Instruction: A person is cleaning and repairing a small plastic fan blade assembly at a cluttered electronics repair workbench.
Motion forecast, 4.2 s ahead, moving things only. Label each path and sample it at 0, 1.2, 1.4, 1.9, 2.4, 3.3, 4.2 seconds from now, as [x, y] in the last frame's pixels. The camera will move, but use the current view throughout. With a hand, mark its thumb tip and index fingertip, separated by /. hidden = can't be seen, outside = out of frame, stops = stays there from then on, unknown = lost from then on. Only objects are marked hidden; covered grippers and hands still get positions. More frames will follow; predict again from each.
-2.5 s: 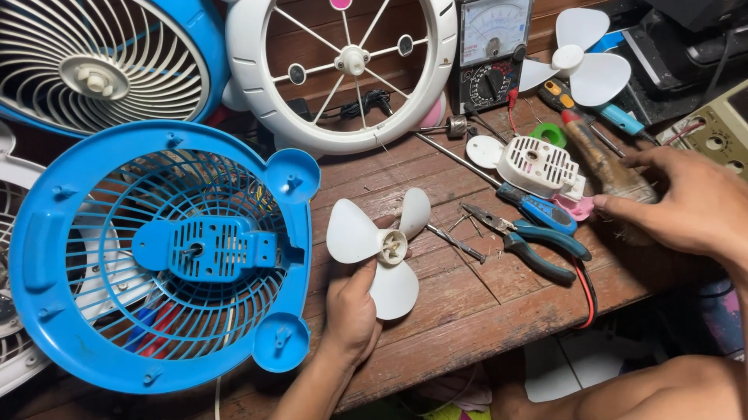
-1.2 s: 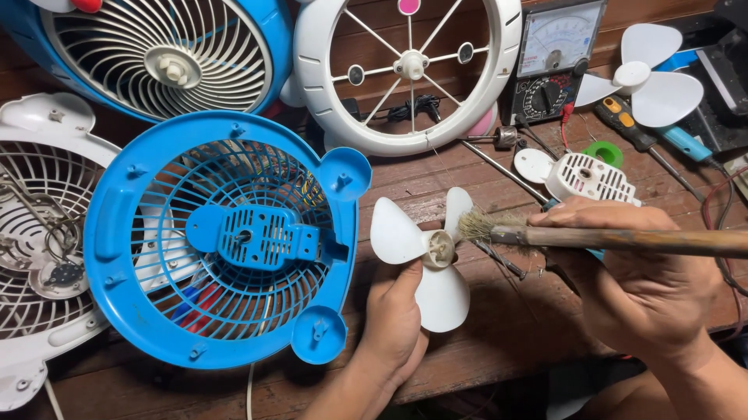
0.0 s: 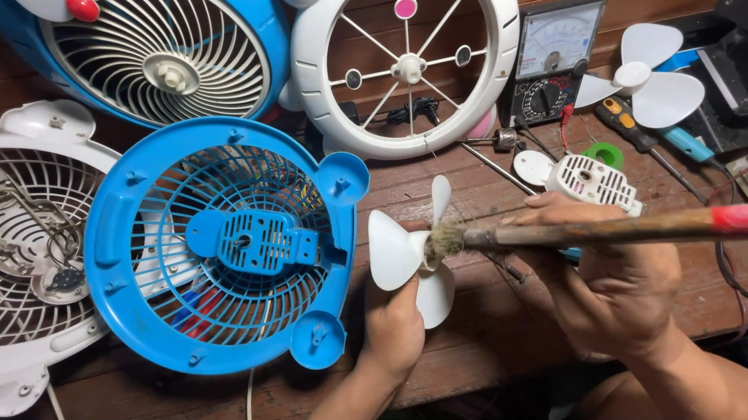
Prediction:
wooden paintbrush with red tip: [579, 231] [528, 301] [542, 279] [574, 273] [539, 300] [598, 232] [589, 265]
left hand: [417, 266]/[415, 241] [416, 256]/[436, 248] [411, 247]/[434, 242] [413, 256]/[434, 251] [418, 257]/[444, 254] [424, 254]/[419, 228] [436, 264]/[427, 238]
right hand: [513, 254]/[531, 225] [507, 291]/[474, 270] [535, 281]/[507, 248] [553, 246]/[534, 237] [527, 300]/[493, 263] [546, 238]/[558, 235] [536, 272]/[543, 244]

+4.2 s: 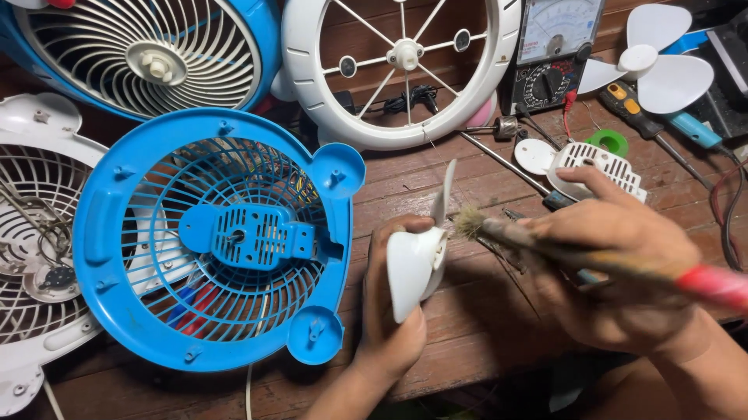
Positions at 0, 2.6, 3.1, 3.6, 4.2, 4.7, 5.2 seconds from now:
wooden paintbrush with red tip: [590, 257] [610, 205] stops
pink cloth rag: hidden hidden [508, 403] [470, 382] [493, 367] [483, 371] [481, 349]
left hand: [434, 257]/[425, 231] [442, 270]/[403, 227] [454, 379]/[444, 287] [452, 335]/[472, 310] [393, 339]/[430, 338] outside/[462, 312] [414, 350]/[458, 316]
right hand: [537, 264]/[544, 236] outside/[495, 419] [573, 371]/[562, 344] [551, 343]/[532, 282] [622, 297]/[631, 307] [527, 327]/[530, 341] [547, 315]/[545, 313]

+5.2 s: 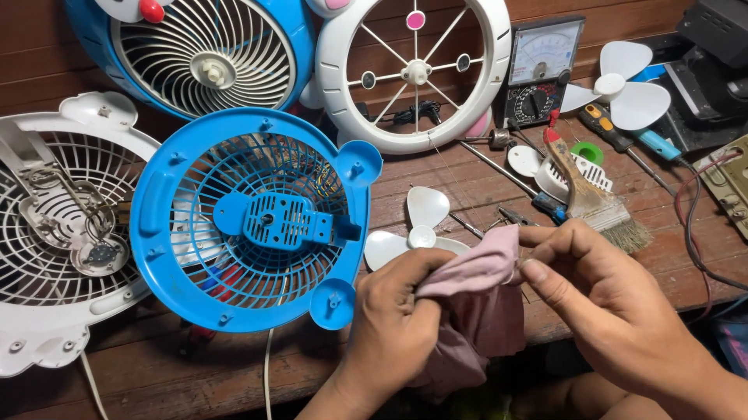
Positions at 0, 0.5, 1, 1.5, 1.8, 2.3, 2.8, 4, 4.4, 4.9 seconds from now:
white three-blade fan propeller: [422, 237] [422, 237] [422, 237] [421, 234] [421, 223] [430, 237] [448, 239] [445, 253] [449, 243] [447, 240]
pink cloth rag: [477, 301] [500, 343] [602, 295] [493, 311] [498, 287] [510, 276] [494, 287] [487, 316] [495, 297] [490, 294]
left hand: [422, 302]/[459, 272] [465, 346]/[500, 340] [461, 297]/[451, 266] [429, 248]/[410, 213] [435, 232]/[416, 206] [422, 248]/[426, 228] [446, 255]/[446, 220] [436, 251]/[441, 256] [438, 242]/[449, 244] [421, 239]/[448, 221]
right hand: [530, 274]/[529, 274] [514, 319]/[529, 317] [607, 227]/[578, 210] [474, 273]/[482, 258] [470, 250]/[482, 250] [490, 248]/[497, 226] [474, 242]/[476, 236] [476, 275]/[470, 253] [461, 254]/[468, 225] [457, 260]/[470, 219]

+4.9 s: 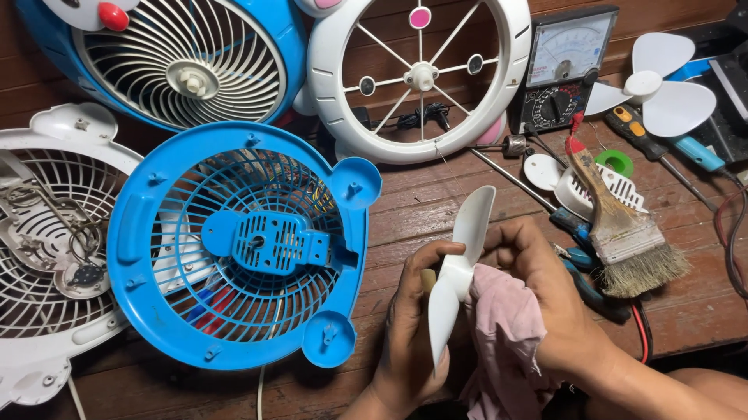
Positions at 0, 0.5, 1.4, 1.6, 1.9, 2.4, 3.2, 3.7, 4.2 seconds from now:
white three-blade fan propeller: [457, 275] [472, 274] [450, 281] [438, 267] [438, 264] [452, 277] [466, 272] [420, 277] [433, 277]
pink cloth rag: [506, 336] [512, 335] [498, 336] [506, 343] [521, 327] [497, 334] [519, 326] [494, 332] [504, 346]
left hand: [427, 279]/[459, 254] [399, 295]/[433, 216] [436, 303]/[445, 245] [411, 292]/[414, 237] [407, 277]/[413, 231] [436, 318]/[443, 252] [512, 327]/[466, 266] [433, 286]/[434, 268] [440, 290]/[437, 276]
right hand: [469, 294]/[485, 246] [488, 291]/[488, 256] [466, 303]/[489, 256] [473, 309]/[489, 268] [494, 288]/[508, 253] [466, 298]/[472, 281] [479, 266]/[517, 253] [476, 299]/[483, 268] [519, 258]/[528, 249]

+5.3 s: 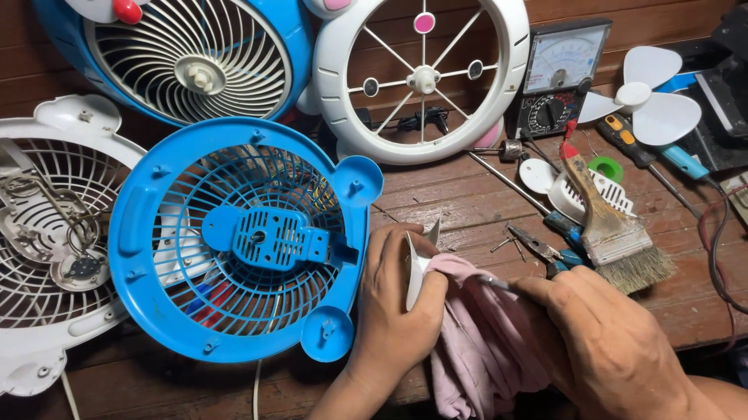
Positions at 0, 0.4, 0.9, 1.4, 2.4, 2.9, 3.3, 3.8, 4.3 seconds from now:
white three-blade fan propeller: [421, 266] [438, 280] [429, 283] [423, 260] [433, 266] [419, 265] [439, 268] [443, 254] [459, 263]
pink cloth rag: [479, 336] [484, 330] [489, 322] [483, 323] [472, 338] [478, 340] [485, 335] [487, 331] [474, 339]
small silver precision screwdriver: [503, 286] [531, 264] [539, 270] [559, 283] [552, 297] [548, 305] [566, 316] [569, 312] [534, 303]
left hand: [432, 273]/[429, 257] [463, 286]/[454, 272] [461, 265]/[458, 268] [422, 242]/[422, 237] [447, 260]/[448, 263] [422, 258]/[427, 243] [434, 253]/[448, 234] [449, 258]/[450, 245] [466, 276]/[463, 236]
right hand: [541, 314]/[519, 283] [521, 273]/[523, 255] [501, 262]/[510, 258] [508, 288]/[515, 277] [506, 313]/[472, 291] [509, 303]/[499, 289] [531, 308]/[505, 294] [534, 300]/[504, 284] [514, 294]/[478, 281]

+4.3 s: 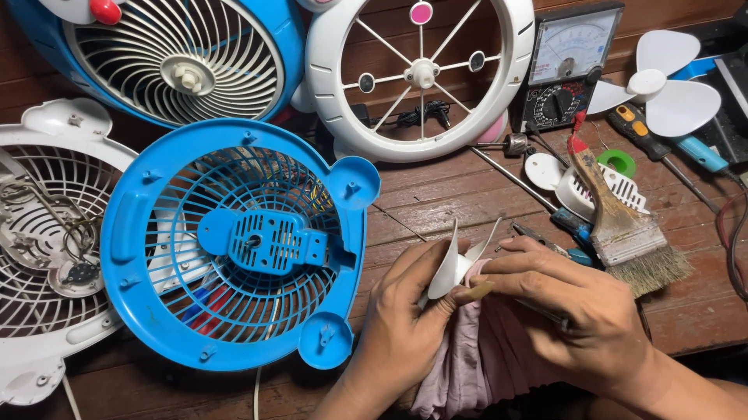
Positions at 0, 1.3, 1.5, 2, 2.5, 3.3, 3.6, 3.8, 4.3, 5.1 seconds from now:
white three-blade fan propeller: [458, 268] [446, 263] [444, 263] [435, 260] [456, 275] [448, 259] [452, 266] [457, 252] [448, 256] [480, 248]
pink cloth rag: [473, 348] [481, 351] [474, 347] [467, 353] [471, 356] [486, 341] [471, 349] [478, 344] [490, 336] [511, 323]
small silver precision screwdriver: [538, 309] hidden hidden hidden [537, 303] [547, 313] [519, 302] [541, 284] [583, 302] [597, 279]
left hand: [465, 282]/[463, 239] [454, 268]/[457, 248] [438, 255]/[452, 237] [437, 264]/[439, 240] [461, 292]/[467, 258] [451, 265]/[453, 242] [458, 277]/[460, 245] [455, 282]/[446, 227] [450, 264]/[459, 251] [480, 347]/[445, 212]
right hand: [516, 300]/[478, 287] [510, 320]/[468, 289] [509, 323]/[478, 297] [520, 320]/[484, 298] [502, 302]/[486, 290] [539, 304]/[490, 290] [499, 297]/[463, 284] [516, 287]/[492, 276] [534, 303]/[516, 282] [545, 271]/[528, 257]

